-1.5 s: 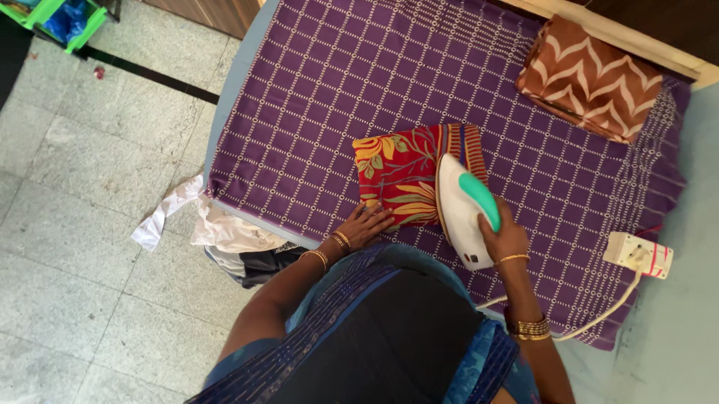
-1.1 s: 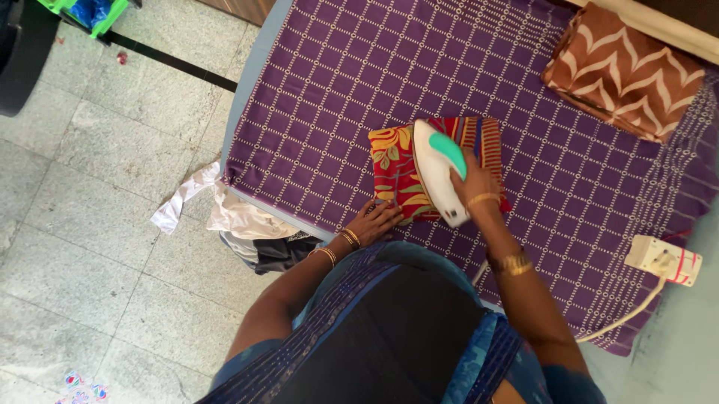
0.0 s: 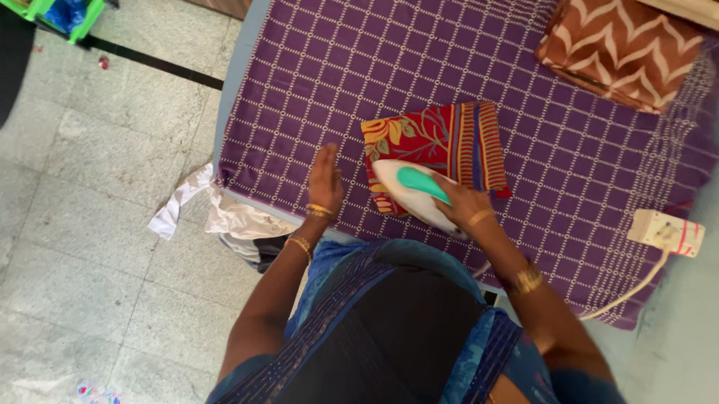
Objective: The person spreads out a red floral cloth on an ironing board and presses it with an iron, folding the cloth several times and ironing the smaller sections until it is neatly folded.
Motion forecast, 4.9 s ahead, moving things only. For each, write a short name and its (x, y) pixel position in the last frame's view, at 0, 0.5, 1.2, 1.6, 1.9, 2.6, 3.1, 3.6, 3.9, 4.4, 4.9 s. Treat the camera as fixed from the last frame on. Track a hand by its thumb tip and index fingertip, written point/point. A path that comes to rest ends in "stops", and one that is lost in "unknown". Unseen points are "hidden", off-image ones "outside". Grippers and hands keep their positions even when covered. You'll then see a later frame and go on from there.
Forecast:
white and teal iron: (418, 194) (474, 212) (500, 167) (521, 217) (562, 228) (573, 227) (573, 227) (573, 227) (566, 227) (484, 223) (485, 161)
red floral cloth: (434, 156) (435, 160) (425, 162) (424, 160) (425, 159) (432, 143) (431, 186) stops
left hand: (338, 167)/(335, 145) (434, 191)/(437, 158) (428, 193)/(429, 161) (409, 211)/(414, 176) (385, 216)/(399, 196) (382, 172)/(391, 160) (386, 151)/(384, 126) (416, 202)/(421, 173) (381, 166)/(375, 138) (384, 177)/(369, 169) (381, 177)/(368, 169)
right hand: (435, 201)/(434, 172) (485, 226)/(507, 209) (510, 169)/(532, 149) (529, 225)/(551, 209) (564, 231)/(594, 224) (479, 174)/(480, 157) (466, 140)/(480, 115) (432, 183)/(442, 156) (572, 196)/(607, 198) (494, 218)/(515, 218) (483, 144)/(504, 144)

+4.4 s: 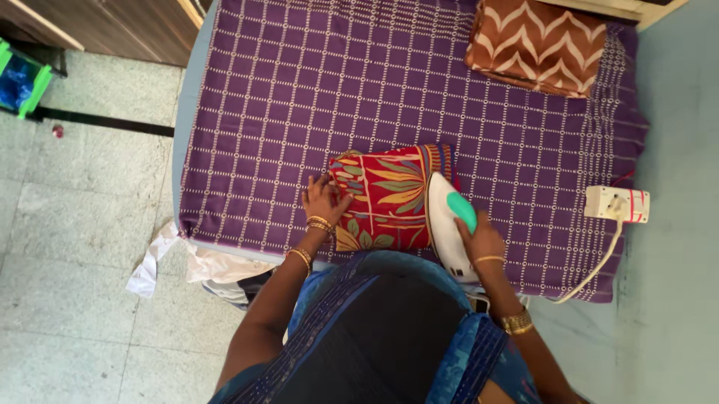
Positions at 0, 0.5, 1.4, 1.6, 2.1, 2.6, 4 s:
white and teal iron: (452, 224) (437, 167) (397, 188) (409, 209) (368, 191) (391, 232) (441, 170)
left hand: (352, 197)/(337, 192) (350, 197)/(336, 191) (348, 192)/(338, 194) (348, 192)/(340, 191) (335, 185)/(331, 181) (307, 196)/(303, 189) (383, 188)/(377, 159)
right hand: (462, 218)/(483, 214) (436, 150)/(457, 146) (398, 176)/(411, 157) (410, 200)/(419, 179) (373, 183)/(382, 161) (392, 236)/(391, 212) (432, 150)/(451, 144)

